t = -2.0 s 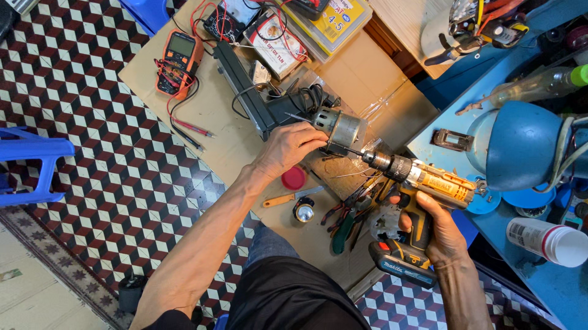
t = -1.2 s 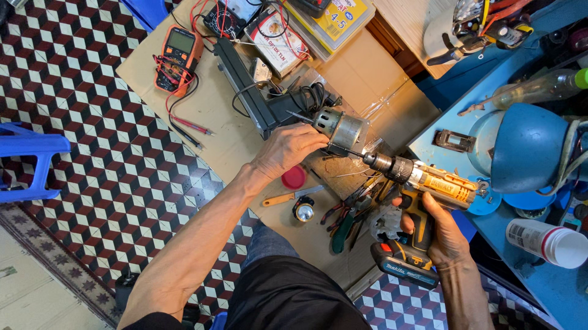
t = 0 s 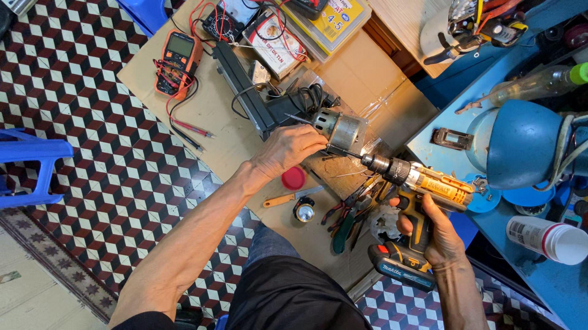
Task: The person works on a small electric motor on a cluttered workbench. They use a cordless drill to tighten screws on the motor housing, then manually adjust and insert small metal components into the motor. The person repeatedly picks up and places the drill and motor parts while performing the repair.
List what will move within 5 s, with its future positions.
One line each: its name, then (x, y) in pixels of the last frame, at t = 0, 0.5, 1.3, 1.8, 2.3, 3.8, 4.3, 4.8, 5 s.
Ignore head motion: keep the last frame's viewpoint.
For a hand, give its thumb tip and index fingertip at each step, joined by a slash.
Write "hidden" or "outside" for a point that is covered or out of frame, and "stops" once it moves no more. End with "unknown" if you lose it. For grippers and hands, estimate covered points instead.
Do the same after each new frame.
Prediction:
yellow and black cordless drill: (423, 200) (421, 201) (420, 198) (420, 199) (421, 198) (391, 288) (353, 272) (363, 270) (360, 267)
small metal electric motor: (340, 130) (340, 130) (340, 130) (340, 130) (340, 130) (340, 130) (341, 142) (345, 141) (332, 128)
left hand: (322, 148)/(324, 142) (322, 147)/(323, 140) (322, 145)/(324, 139) (323, 146)/(324, 140) (322, 146)/(324, 141) (319, 155)/(320, 141) (327, 165)/(361, 128) (356, 154)/(359, 122) (342, 120)/(340, 115)
right hand: (427, 196)/(409, 185) (422, 198)/(410, 187) (422, 193)/(407, 184) (425, 194)/(409, 186) (426, 194)/(409, 186) (392, 281)/(381, 272) (352, 258)/(347, 250) (362, 261)/(371, 269) (339, 231)/(338, 227)

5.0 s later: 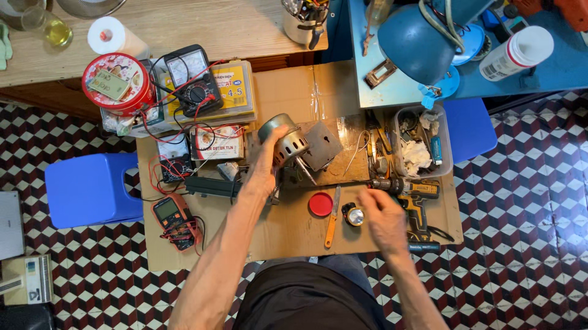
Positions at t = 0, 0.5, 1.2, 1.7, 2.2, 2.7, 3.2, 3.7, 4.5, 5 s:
small metal electric motor: (284, 141) (270, 163) (284, 162) (288, 162) (283, 165) (274, 170) (289, 174) (290, 177) (291, 155) (320, 146)
left hand: (282, 131)/(280, 128) (258, 154)/(268, 154) (276, 158)/(277, 157) (280, 163)/(272, 149) (281, 172)/(269, 146) (283, 187)/(267, 154) (305, 198)/(285, 154) (306, 202)/(282, 161) (297, 136)/(305, 145) (273, 113)/(283, 126)
right hand: (365, 195)/(363, 193) (308, 179)/(310, 174) (332, 172)/(333, 188) (336, 166)/(333, 186) (325, 176)/(318, 180) (298, 192)/(302, 163) (302, 207)/(307, 168) (304, 211)/(307, 174) (318, 149)/(316, 142) (334, 138)/(334, 145)

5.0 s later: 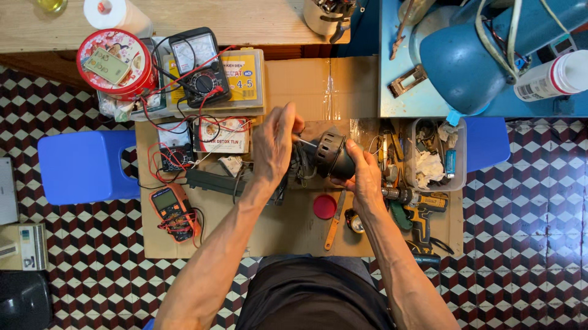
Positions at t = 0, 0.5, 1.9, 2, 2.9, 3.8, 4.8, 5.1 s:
small metal screw: hidden hidden (348, 184) (363, 183) (426, 192) (409, 193) (386, 199) (355, 224)
left hand: (287, 114)/(296, 127) (309, 173)/(302, 169) (343, 188)/(337, 171) (358, 196)/(353, 179) (426, 200)/(425, 185) (411, 202)/(408, 188) (387, 212)/(385, 204) (354, 235)/(353, 224)
right hand: (350, 144)/(346, 149) (355, 136)/(337, 154) (470, 160)/(462, 152) (484, 144)/(481, 136) (477, 110)/(473, 95) (473, 107)/(477, 96) (395, 202)/(391, 196) (362, 219)/(354, 222)

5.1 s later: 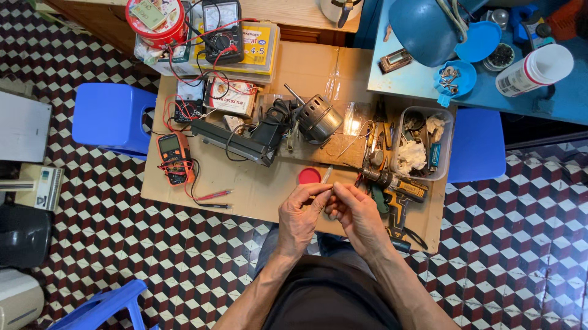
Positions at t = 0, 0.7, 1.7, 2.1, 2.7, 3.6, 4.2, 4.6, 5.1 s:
small metal screw: (332, 187) hidden hidden (328, 161) (329, 147) (326, 143) (334, 130) stops
left hand: (328, 193)/(329, 185) (310, 189)/(319, 186) (320, 167)/(324, 163) (319, 163)/(323, 161) (322, 147)/(324, 150) (316, 145)/(322, 146) (329, 124)/(329, 123) stops
right hand: (340, 186)/(333, 189) (324, 192)/(324, 188) (337, 171)/(329, 170) (331, 169)/(330, 165) (329, 153)/(335, 145) (328, 148)/(334, 139) (338, 134)/(340, 132) stops

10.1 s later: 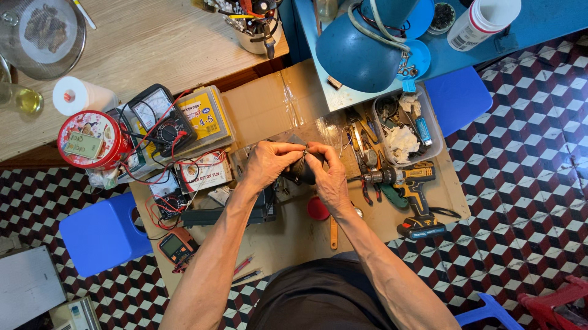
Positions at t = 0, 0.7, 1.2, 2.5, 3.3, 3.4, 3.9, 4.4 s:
left hand: (300, 154)/(302, 149) (300, 154)/(303, 150) (300, 154)/(304, 149) (299, 153)/(302, 147) (308, 164)/(304, 149) (307, 159)/(304, 149) (299, 152)/(295, 147) (296, 153)/(293, 148)
right hand: (309, 157)/(310, 151) (312, 156)/(312, 152) (311, 155)/(311, 153) (310, 153)/(310, 154) (316, 158)/(317, 149) (347, 175)/(352, 161) (399, 200)/(411, 184) (402, 210)/(409, 204)

